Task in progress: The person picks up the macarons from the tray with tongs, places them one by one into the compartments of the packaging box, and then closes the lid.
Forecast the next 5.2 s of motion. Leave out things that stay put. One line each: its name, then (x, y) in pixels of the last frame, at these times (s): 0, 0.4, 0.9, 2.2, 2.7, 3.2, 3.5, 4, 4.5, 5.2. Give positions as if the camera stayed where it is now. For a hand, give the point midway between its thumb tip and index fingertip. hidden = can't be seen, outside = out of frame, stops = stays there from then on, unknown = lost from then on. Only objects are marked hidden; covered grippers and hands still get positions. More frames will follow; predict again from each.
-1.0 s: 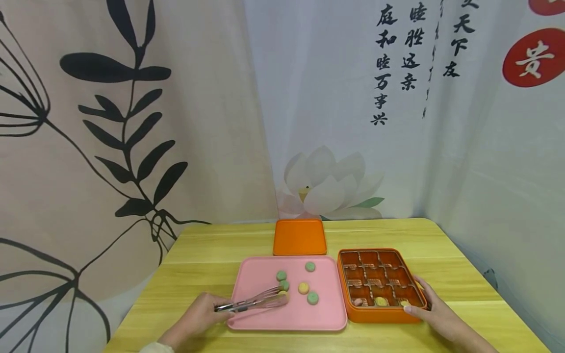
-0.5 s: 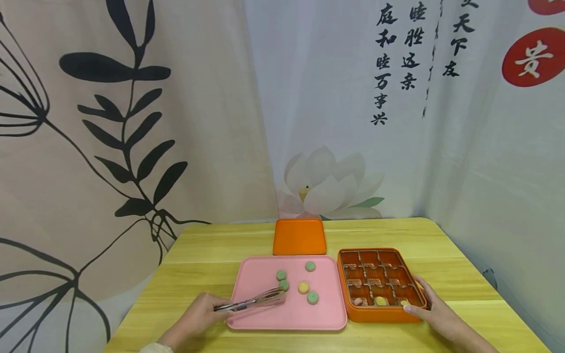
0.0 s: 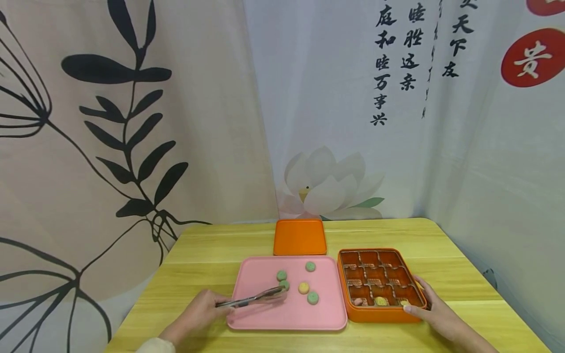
metal tongs: (252, 299) (260, 290) (286, 273) (326, 259) (310, 259) (291, 268) (283, 277) (277, 294) (278, 299) (281, 298)
yellow macaron: (282, 291) (288, 285) (313, 270) (353, 283) stops
left hand: (231, 307) (240, 298) (264, 281) (305, 269) (287, 270) (270, 278) (260, 287) (256, 300) (257, 306) (260, 307)

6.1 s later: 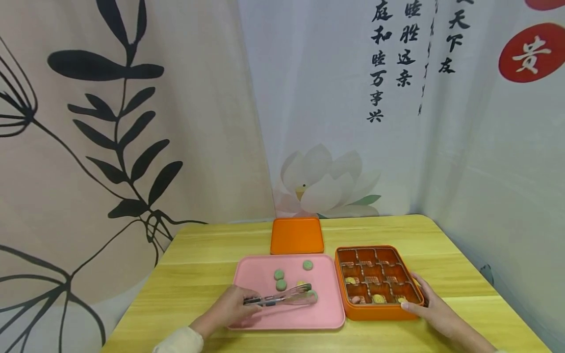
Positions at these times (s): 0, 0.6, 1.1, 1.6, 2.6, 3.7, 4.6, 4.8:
metal tongs: (279, 298) (280, 298) (279, 298) (278, 295) (313, 267) (341, 262) (283, 266) (266, 273)
green macaron: (311, 296) (311, 296) (310, 295) (308, 290) (341, 264) (371, 280) stops
left hand: (257, 308) (261, 306) (258, 307) (257, 304) (291, 277) (320, 272) (265, 274) (249, 282)

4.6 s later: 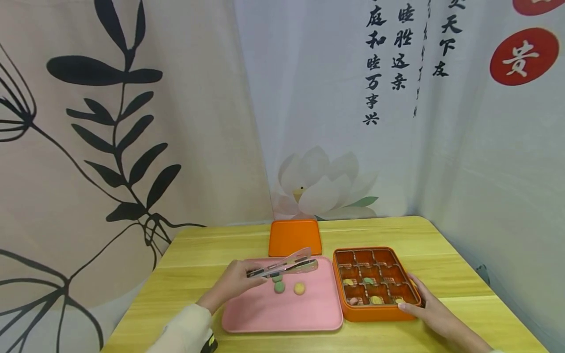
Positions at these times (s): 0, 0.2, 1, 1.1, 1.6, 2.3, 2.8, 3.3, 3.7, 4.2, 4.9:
metal tongs: (282, 268) (265, 274) (243, 294) (244, 295) (249, 294) (249, 293) (249, 293) (249, 293) (249, 293) (250, 289) (281, 274)
green macaron: (279, 286) (279, 286) (279, 286) (279, 286) (279, 286) (279, 286) (279, 286) (279, 286) (278, 284) (279, 281) (310, 270)
left hand: (263, 276) (247, 284) (224, 304) (225, 305) (230, 306) (230, 306) (230, 306) (230, 305) (230, 306) (232, 299) (260, 285)

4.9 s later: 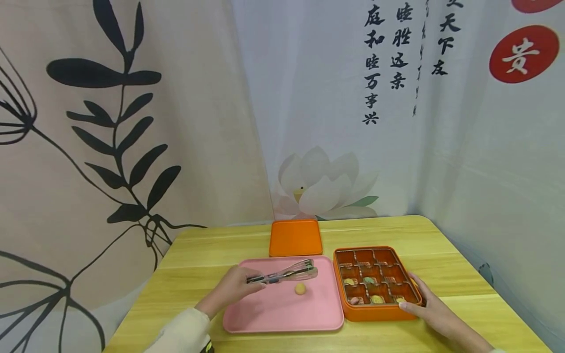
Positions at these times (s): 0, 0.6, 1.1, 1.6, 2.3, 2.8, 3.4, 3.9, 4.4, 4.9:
metal tongs: (282, 275) (324, 265) (358, 262) (360, 261) (330, 252) (307, 251) (282, 258) (275, 269) (267, 277) (268, 286)
green macaron: (310, 270) (353, 262) (386, 262) (389, 280) stops
left hand: (261, 285) (302, 274) (336, 270) (338, 267) (310, 262) (287, 261) (263, 267) (254, 278) (248, 286) (248, 294)

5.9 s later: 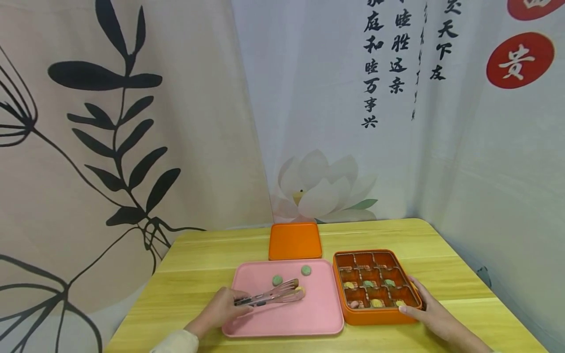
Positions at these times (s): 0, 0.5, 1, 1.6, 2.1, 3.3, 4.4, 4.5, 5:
metal tongs: (268, 296) (268, 295) (268, 295) (267, 294) (266, 292) (272, 282) (320, 253) (321, 253) (313, 251)
yellow macaron: (300, 291) (300, 291) (298, 290) (297, 289) (295, 286) (301, 278) (345, 250) (346, 252) (345, 268)
left hand: (249, 306) (249, 306) (249, 304) (249, 305) (247, 303) (253, 291) (298, 263) (298, 263) (291, 262)

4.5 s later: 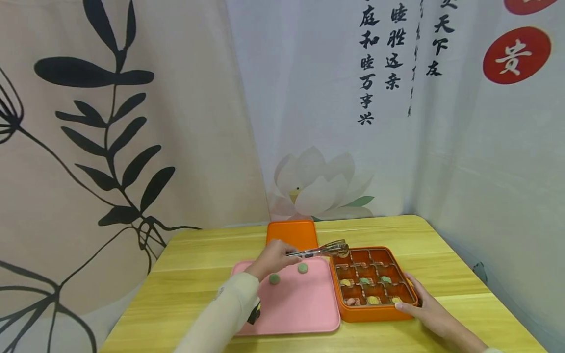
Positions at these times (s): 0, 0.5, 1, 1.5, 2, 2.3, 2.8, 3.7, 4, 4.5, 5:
metal tongs: (317, 251) (310, 249) (295, 248) (263, 252) (243, 264) (238, 277) (240, 286) (242, 285) stops
yellow macaron: (343, 250) (342, 265) stops
left hand: (294, 262) (287, 261) (275, 258) (246, 260) (224, 273) (219, 285) (219, 295) stops

